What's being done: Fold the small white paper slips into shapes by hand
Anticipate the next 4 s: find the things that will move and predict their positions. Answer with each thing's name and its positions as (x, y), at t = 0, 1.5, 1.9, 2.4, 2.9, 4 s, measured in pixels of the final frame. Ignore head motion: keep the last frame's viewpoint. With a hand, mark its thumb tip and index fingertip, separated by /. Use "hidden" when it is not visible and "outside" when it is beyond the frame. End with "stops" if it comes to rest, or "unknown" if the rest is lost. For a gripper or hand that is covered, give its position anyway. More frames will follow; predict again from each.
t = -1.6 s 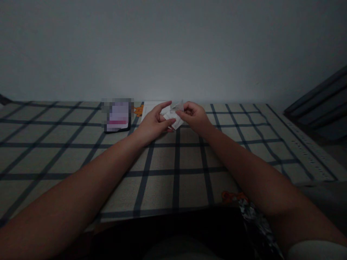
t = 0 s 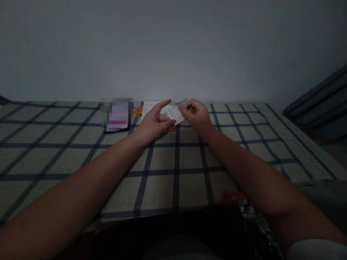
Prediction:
right hand: (177, 108)/(184, 112) (175, 112)/(180, 113) (175, 112)/(180, 113) (175, 112)/(180, 113) (176, 110)/(180, 111) (172, 119)/(173, 108)

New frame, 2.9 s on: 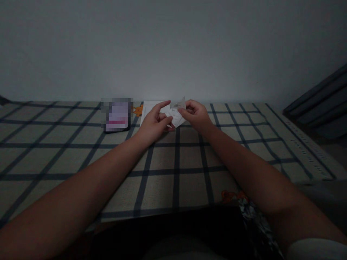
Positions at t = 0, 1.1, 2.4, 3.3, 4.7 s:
small folded white paper slip: (176, 114) (177, 113) (173, 116) (171, 117) (167, 116)
left hand: (175, 120)/(171, 102) (175, 123)/(170, 101) (171, 118)/(167, 100) (178, 119)/(174, 121) (173, 114)/(167, 121)
right hand: (176, 110)/(181, 111) (173, 119)/(173, 107) (176, 110)/(173, 108) (173, 113)/(178, 117) (171, 121)/(178, 128)

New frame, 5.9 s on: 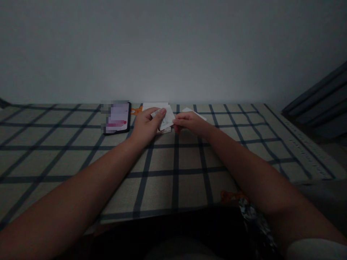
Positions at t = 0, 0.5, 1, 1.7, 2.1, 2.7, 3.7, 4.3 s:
left hand: (167, 111)/(167, 118) (171, 119)/(173, 122) (170, 117)/(171, 120) (169, 122)/(170, 112) (168, 120)/(168, 106) (165, 118)/(165, 102) (172, 115)/(167, 119) (162, 107)/(163, 116)

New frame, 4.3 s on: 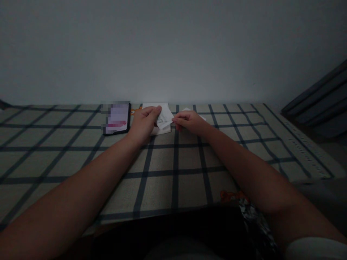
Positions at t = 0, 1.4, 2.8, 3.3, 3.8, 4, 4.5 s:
small folded white paper slip: (165, 116) (170, 121) stops
left hand: (162, 107)/(163, 116) (173, 114)/(174, 118) (170, 118)/(171, 118) (169, 118)/(171, 119) (165, 116)/(168, 115) (166, 116)/(169, 116) (171, 118)/(171, 115)
right hand: (172, 120)/(175, 126) (171, 114)/(176, 120) (170, 120)/(176, 125) (174, 121)/(170, 118) (176, 126)/(169, 121) (175, 129)/(169, 121) (174, 124)/(171, 123)

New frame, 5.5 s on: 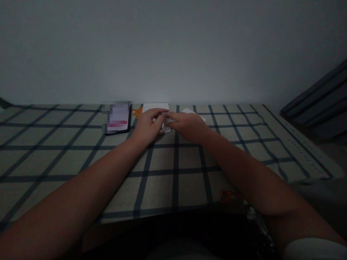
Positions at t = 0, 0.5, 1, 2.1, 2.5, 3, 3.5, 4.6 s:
small folded white paper slip: (168, 121) (169, 122) (169, 122) (168, 120) (167, 120) (169, 114) (168, 113) (164, 117)
left hand: (165, 115)/(169, 112) (169, 117)/(171, 114) (168, 120)/(172, 117) (165, 118)/(169, 113) (163, 115)/(165, 111) (164, 114)/(162, 112) (166, 117)/(162, 112) (170, 118)/(169, 117)
right hand: (174, 125)/(168, 124) (175, 125)/(169, 123) (176, 126)/(173, 126) (174, 127)/(166, 121) (174, 129)/(170, 123) (173, 123)/(170, 113) (169, 122)/(169, 105) (170, 125)/(165, 110)

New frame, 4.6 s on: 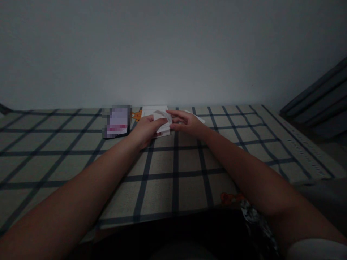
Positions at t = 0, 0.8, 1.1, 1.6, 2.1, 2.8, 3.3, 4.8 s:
small folded white paper slip: (163, 120) (166, 123) (168, 124) (170, 125) (170, 124) (171, 123) (170, 122) (161, 116)
left hand: (169, 121)/(168, 120) (170, 123)/(169, 125) (172, 123)/(170, 124) (173, 121)/(171, 124) (174, 123)/(173, 122) (174, 126)/(174, 124) (176, 124)/(172, 122) (167, 122)/(165, 114)
right hand: (169, 128)/(164, 112) (170, 122)/(164, 114) (170, 121)/(164, 114) (172, 118)/(165, 114) (172, 118)/(165, 117) (173, 118)/(168, 116) (173, 120)/(167, 116) (167, 122)/(171, 130)

